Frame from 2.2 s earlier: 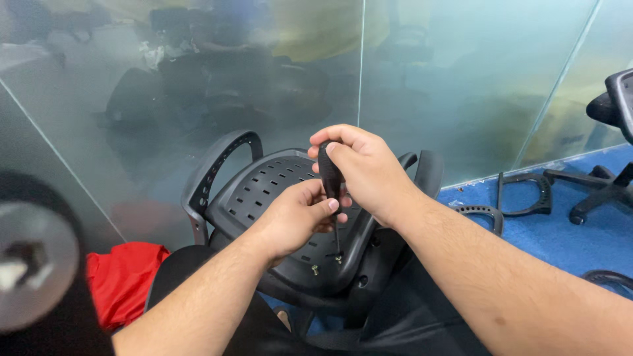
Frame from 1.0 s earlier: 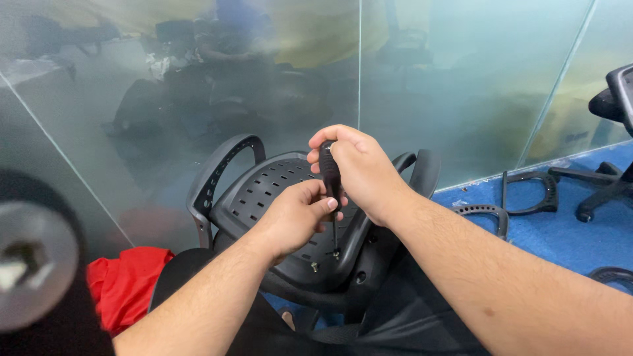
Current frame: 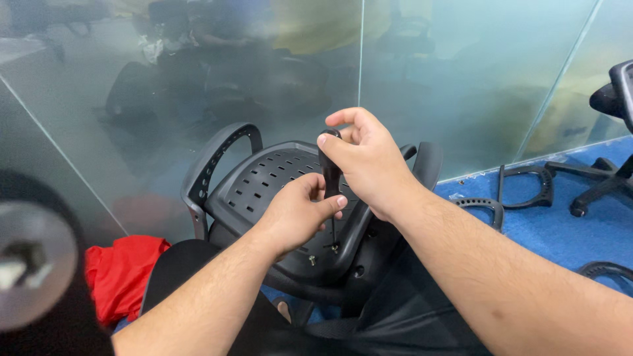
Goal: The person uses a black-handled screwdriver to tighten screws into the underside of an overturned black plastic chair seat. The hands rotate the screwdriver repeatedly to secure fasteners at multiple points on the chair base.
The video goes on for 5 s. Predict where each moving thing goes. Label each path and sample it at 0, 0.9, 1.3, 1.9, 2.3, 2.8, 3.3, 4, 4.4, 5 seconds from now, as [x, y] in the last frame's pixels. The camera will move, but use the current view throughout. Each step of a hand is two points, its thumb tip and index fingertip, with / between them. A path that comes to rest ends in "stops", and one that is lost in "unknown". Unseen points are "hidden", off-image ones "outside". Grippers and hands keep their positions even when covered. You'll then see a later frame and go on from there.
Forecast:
black-handled screwdriver: [331, 179] [332, 178] [327, 185] [318, 190] [327, 184] [323, 187] [326, 185] [322, 185] stops
left hand: [342, 202]/[337, 202] [340, 192]/[347, 192] [338, 198]/[352, 195] [340, 213]/[336, 203] [335, 209]/[338, 207] [333, 209]/[346, 198] [334, 202]/[347, 194] [324, 201]/[337, 197] [334, 204]/[332, 201] [331, 194]/[337, 193]
right hand: [324, 135]/[324, 122] [338, 139]/[317, 141] [325, 146]/[311, 143] [304, 154]/[297, 142] [335, 140]/[310, 132] [327, 150]/[303, 144] [325, 146]/[305, 142] [321, 161]/[307, 137] [311, 148]/[307, 127] [309, 149]/[298, 129]

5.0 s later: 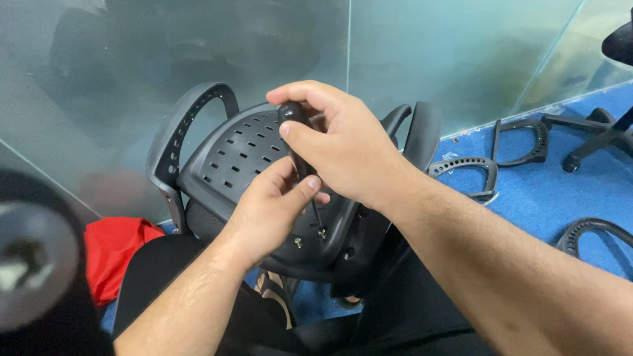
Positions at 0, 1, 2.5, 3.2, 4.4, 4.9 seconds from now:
black-handled screwdriver: [303, 165] [315, 159] [330, 144] [356, 147] [351, 143] [342, 148]
black chair with perforated plastic seat: [273, 175] [273, 175] [276, 168] [281, 166] [284, 161] [280, 159]
left hand: [317, 178]/[325, 176] [310, 183]/[322, 175] [292, 246]/[291, 215] [331, 247]/[327, 219] [332, 219]/[296, 204] [318, 199]/[281, 204]
right hand: [286, 128]/[271, 101] [308, 148]/[298, 94] [327, 119]/[342, 101] [350, 119]/[368, 100] [349, 118]/[367, 104] [339, 119]/[351, 106]

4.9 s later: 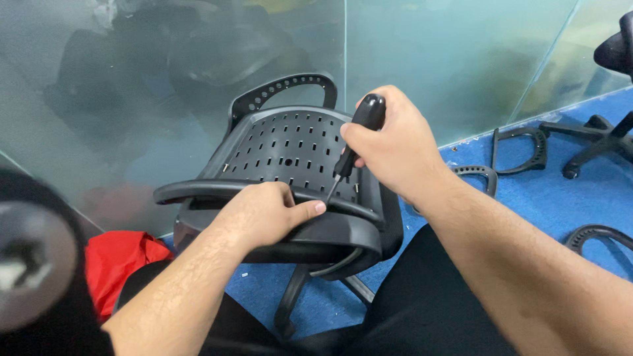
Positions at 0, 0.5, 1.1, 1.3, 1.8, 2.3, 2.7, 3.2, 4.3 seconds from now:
black-handled screwdriver: [349, 156] [359, 176] [353, 189] [352, 190] [351, 193] [345, 201] [338, 202] [331, 205] [323, 201]
left hand: [324, 207]/[287, 213] [311, 232]/[283, 231] [296, 227]/[265, 230] [310, 222]/[295, 210] [320, 251]/[293, 241] [311, 264]/[285, 250] [298, 288]/[288, 248] [314, 280]/[297, 243] [336, 215]/[323, 207]
right hand: [347, 128]/[358, 115] [355, 153]/[367, 139] [349, 171]/[362, 157] [348, 171]/[361, 157] [346, 173]/[360, 157] [342, 181]/[353, 171] [334, 183]/[344, 171] [326, 191]/[329, 173] [314, 172]/[312, 164]

